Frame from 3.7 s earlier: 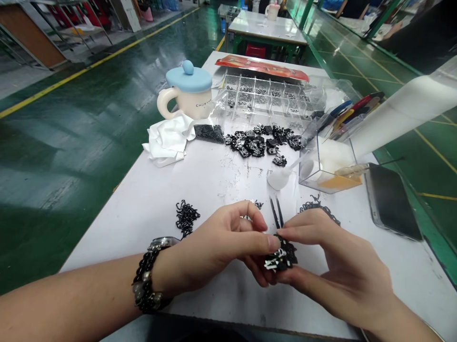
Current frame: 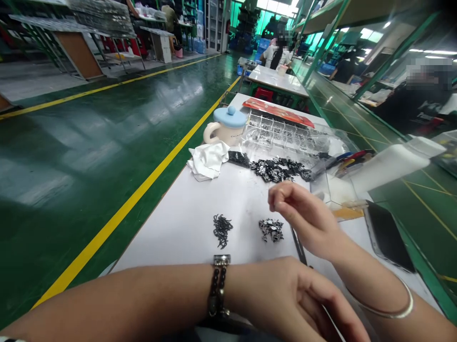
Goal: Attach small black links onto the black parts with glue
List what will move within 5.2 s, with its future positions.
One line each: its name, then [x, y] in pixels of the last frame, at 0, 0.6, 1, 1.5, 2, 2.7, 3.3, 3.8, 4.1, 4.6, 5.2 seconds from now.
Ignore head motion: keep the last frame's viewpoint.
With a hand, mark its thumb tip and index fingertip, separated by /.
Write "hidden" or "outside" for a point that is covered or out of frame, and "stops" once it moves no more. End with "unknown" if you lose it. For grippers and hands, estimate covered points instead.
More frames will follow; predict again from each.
black part with silver pattern: hidden [338, 263] [336, 262] [334, 263] [337, 275] [339, 277] [343, 282] [347, 282] [343, 295] [349, 291] [347, 284]
small black link: hidden [345, 260] [341, 255] [338, 260] [342, 274] [344, 275] [347, 280] hidden hidden hidden hidden
left hand: outside [347, 283]/[337, 249] [341, 278]/[339, 248] [337, 279]/[343, 251] [339, 296]/[352, 263] [344, 299]/[355, 265] [346, 308]/[366, 269] [350, 309]/[363, 274] [369, 333]/[348, 296] [363, 313]/[353, 279] [353, 293]/[346, 270]
right hand: [281, 202]/[281, 211] [355, 259]/[359, 263] [346, 259]/[353, 260] [349, 259]/[347, 265] [350, 271]/[348, 278] [353, 272]/[354, 279] [355, 280]/[359, 287] [353, 272]/[356, 271] [345, 295]/[332, 289] [353, 287]/[332, 266] [330, 217]/[329, 222]

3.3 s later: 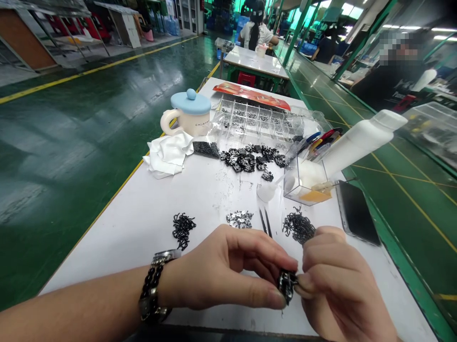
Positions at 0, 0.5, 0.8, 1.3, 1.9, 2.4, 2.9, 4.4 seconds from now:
black part with silver pattern: [286, 285] [287, 287] [285, 300] [288, 299] [287, 289] [280, 267] [271, 239] [270, 231]
left hand: [283, 319]/[306, 272] [286, 321]/[303, 276] outside/[291, 301] [292, 331]/[295, 282] [287, 304]/[293, 269] [279, 271]/[286, 246] [271, 243]/[275, 224] [269, 235]/[271, 219]
right hand: [304, 278]/[303, 289] [296, 274]/[300, 272] [291, 298]/[278, 293] [293, 293]/[275, 269] [300, 204]/[300, 209] [303, 206]/[305, 208] [288, 208]/[284, 209] [293, 232]/[288, 236]

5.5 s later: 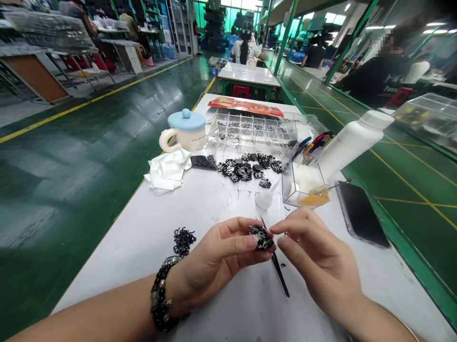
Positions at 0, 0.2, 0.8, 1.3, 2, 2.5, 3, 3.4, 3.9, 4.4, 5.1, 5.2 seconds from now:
black part with silver pattern: [261, 237] [262, 238] [263, 240] [264, 241] [260, 240] [268, 250] [272, 250] [267, 258] [267, 259] [266, 254] stops
left hand: [261, 240]/[262, 227] [263, 242]/[263, 227] [265, 242]/[264, 228] [263, 243]/[263, 230] [260, 240]/[261, 227] [265, 254]/[267, 228] [261, 268]/[267, 221] [253, 265]/[280, 253] [251, 261]/[275, 254] [249, 253]/[271, 250] [268, 263]/[268, 250] [267, 259]/[268, 248]
right hand: [280, 238]/[271, 232] [279, 239]/[272, 239] [278, 240]/[275, 248] [275, 239]/[275, 248] [278, 254]/[273, 240] [272, 262]/[267, 235] [276, 260]/[269, 242] [269, 267]/[263, 250] [270, 267]/[261, 251] [268, 259]/[261, 250] [267, 244]/[277, 258] [268, 242]/[276, 257]

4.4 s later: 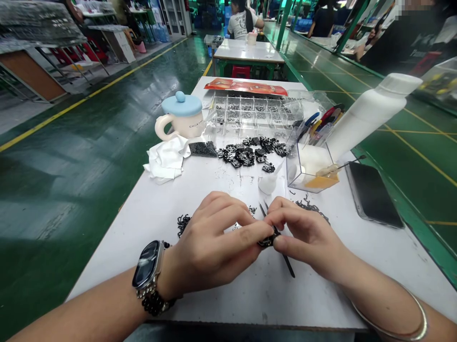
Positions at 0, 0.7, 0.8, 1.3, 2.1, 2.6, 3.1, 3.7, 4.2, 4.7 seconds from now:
black part with silver pattern: [268, 237] [265, 236] [266, 236] [264, 237] [258, 224] [258, 219] [259, 218] [252, 209] [245, 198] [254, 207]
black tweezers: [283, 252] [283, 252] [283, 252] [283, 252] [283, 252] [283, 252] [283, 252] [283, 252] [273, 248] [327, 263]
left hand: [251, 237]/[273, 233] [271, 246]/[270, 233] [270, 242]/[271, 231] [265, 240]/[267, 231] [260, 228]/[266, 222] [262, 223]/[265, 213] [262, 222]/[262, 210] [255, 213]/[255, 208] [241, 203]/[246, 200] [249, 213]/[255, 209]
right hand: [271, 242]/[264, 233] [270, 227]/[281, 241] [270, 225]/[279, 240] [270, 217]/[277, 227] [266, 239]/[265, 213] [260, 231]/[261, 210] [261, 233]/[263, 207] [285, 218]/[280, 213] [282, 224]/[272, 231] [292, 251]/[293, 255]

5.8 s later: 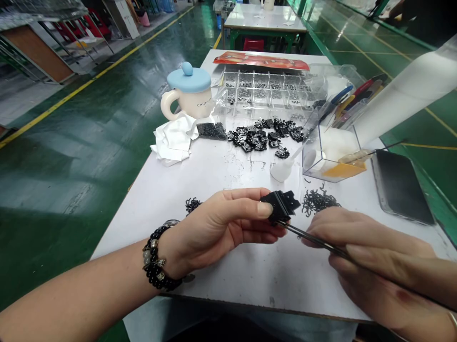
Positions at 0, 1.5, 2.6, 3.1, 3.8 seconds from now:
black part with silver pattern: [280, 206] [273, 202] [272, 199] [292, 234] [306, 277]
black tweezers: [364, 266] [375, 276] [284, 227] stops
left hand: [275, 210]/[284, 208] [276, 206]/[277, 201] [274, 201]/[275, 201] [272, 238]/[292, 232] [285, 298]/[294, 296]
right hand: [327, 247]/[313, 242] [321, 235]/[334, 253] [294, 224]/[295, 221] [302, 204]/[301, 205] [306, 202]/[295, 201]

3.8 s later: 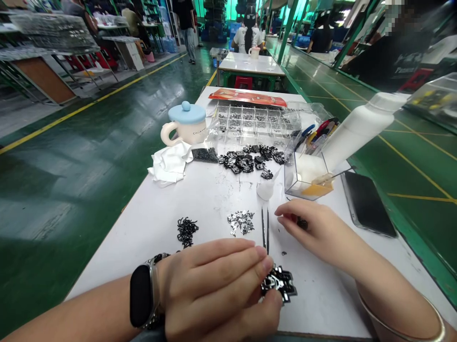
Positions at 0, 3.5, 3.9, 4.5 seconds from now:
black part with silver pattern: [278, 284] hidden [289, 303] [276, 266]
black tweezers: [266, 241] [333, 226] [383, 215] [326, 259]
right hand: [286, 219]/[277, 219] [306, 236]/[306, 235] [336, 225]/[332, 222] [276, 249]/[289, 248]

